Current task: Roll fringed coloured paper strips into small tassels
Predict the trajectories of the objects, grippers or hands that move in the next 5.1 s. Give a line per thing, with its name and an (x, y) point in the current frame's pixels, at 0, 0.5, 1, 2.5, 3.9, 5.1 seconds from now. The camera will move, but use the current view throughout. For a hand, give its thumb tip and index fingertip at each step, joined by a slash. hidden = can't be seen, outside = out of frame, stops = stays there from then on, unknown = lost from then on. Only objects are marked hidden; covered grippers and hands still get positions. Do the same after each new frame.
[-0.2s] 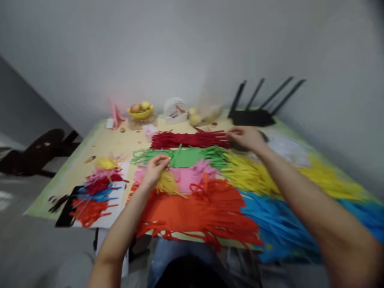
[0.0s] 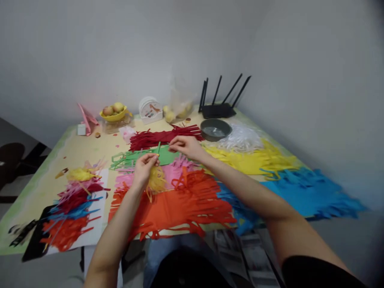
yellow fringed paper strip: (156, 178) (161, 174) (158, 176) (160, 186) (147, 175) (143, 187)
left hand: (160, 157)/(157, 157) (160, 156)/(157, 156) (158, 158)/(155, 158) (157, 157)/(152, 166) (157, 166)/(155, 167) (146, 167)/(139, 168)
right hand: (171, 146)/(171, 146) (160, 156)/(156, 155) (157, 159)/(153, 155) (154, 160)/(153, 158) (154, 163)/(155, 165) (144, 166)/(143, 165)

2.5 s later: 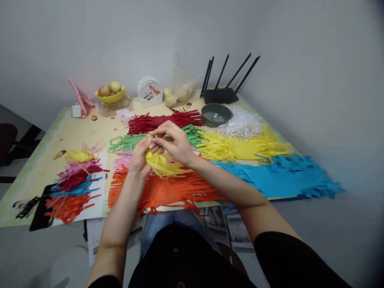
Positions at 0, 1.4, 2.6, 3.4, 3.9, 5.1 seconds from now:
yellow fringed paper strip: (158, 162) (146, 151) (141, 164) (113, 174) hidden (89, 147)
left hand: (155, 134)/(150, 145) (156, 144)/(153, 145) (144, 146)/(137, 148) (106, 155)/(104, 154) unknown
right hand: (153, 138)/(151, 137) (152, 141)/(153, 143) (143, 145)/(141, 145) (147, 138)/(145, 135) (170, 145)/(169, 145) (178, 143)/(176, 141)

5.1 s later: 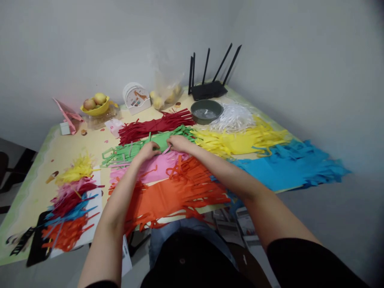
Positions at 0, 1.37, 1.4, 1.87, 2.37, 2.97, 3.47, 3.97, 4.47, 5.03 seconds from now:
green fringed paper strip: (151, 144) (151, 144) (151, 144) (151, 144) (153, 142) (145, 135) (79, 140) (91, 151) (142, 154) (146, 156)
left hand: (160, 153)/(160, 150) (163, 151)/(161, 150) (162, 151)/(161, 150) (163, 150)/(161, 149) (158, 147)/(160, 147) (129, 141)/(131, 140) (56, 150)/(53, 148) (84, 144)/(83, 140) (126, 158)/(125, 159) (115, 170)/(119, 169)
right hand: (171, 148)/(169, 146) (172, 147)/(170, 146) (171, 148)/(170, 146) (172, 147)/(170, 146) (170, 146)/(168, 142) (153, 145)/(154, 140) unknown

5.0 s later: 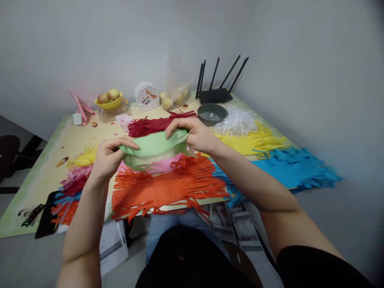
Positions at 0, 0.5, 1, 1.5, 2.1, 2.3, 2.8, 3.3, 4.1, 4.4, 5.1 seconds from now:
green fringed paper strip: (155, 146) (156, 149) (151, 154) (151, 152) (151, 149) (152, 150) (151, 152) (150, 150) (146, 152) (149, 151) (149, 157)
left hand: (133, 148)/(136, 147) (141, 150)/(136, 154) (148, 153)/(147, 149) (146, 153)/(140, 158) (124, 156)/(129, 157) (124, 158)/(132, 159) (123, 163)/(132, 166) (138, 157)/(135, 151) (129, 158)/(132, 161) (137, 158)/(135, 152) (137, 163)/(135, 163)
right hand: (173, 139)/(167, 139) (173, 144)/(168, 148) (160, 151)/(161, 153) (157, 149)/(160, 147) (175, 148)/(166, 149) (177, 148)/(170, 149) (182, 151)/(177, 152) (163, 149)/(161, 143) (163, 148)/(159, 154) (163, 149)/(157, 146) (162, 160)/(160, 158)

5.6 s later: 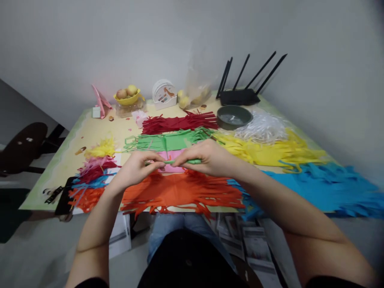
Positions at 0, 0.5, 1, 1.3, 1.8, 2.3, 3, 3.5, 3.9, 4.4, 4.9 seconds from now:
green fringed paper strip: (169, 162) (168, 181) (169, 163) (184, 148) (172, 143) (160, 166) (169, 160) (162, 157) (164, 168) stops
left hand: (165, 164)/(167, 167) (163, 180)/(168, 180) (164, 162)/(167, 161) (178, 137)/(179, 134) (164, 128)/(165, 133) (156, 144)/(156, 149) (169, 138)/(167, 141) (162, 145)/(163, 146) (164, 144)/(162, 145) (166, 146)/(166, 147) (164, 148)/(165, 149)
right hand: (179, 166)/(172, 169) (165, 183)/(171, 188) (165, 167)/(166, 168) (180, 136)/(178, 136) (208, 108)/(204, 110) unknown

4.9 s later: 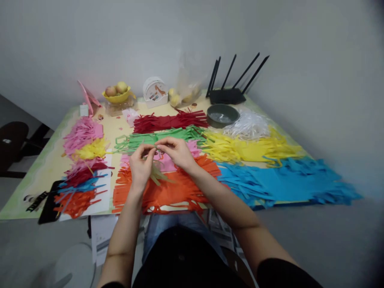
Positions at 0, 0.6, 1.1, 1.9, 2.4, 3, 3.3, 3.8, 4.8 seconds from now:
green fringed paper strip: (155, 168) (152, 168) (150, 167) (151, 180) (82, 140) (94, 141) stops
left hand: (155, 148)/(156, 149) (153, 150)/(152, 151) (151, 153)/(149, 151) (150, 164)/(152, 171) (91, 133)/(92, 134) (154, 140)/(158, 140) (167, 145)/(168, 143) (166, 145)/(165, 143) (162, 134)/(164, 133)
right hand: (156, 147)/(154, 145) (154, 149)/(153, 150) (154, 150)/(153, 151) (152, 161)/(150, 164) (163, 157)/(160, 157) (174, 145)/(171, 143) (178, 144)/(176, 144) (177, 144)/(177, 142) (162, 146)/(160, 143)

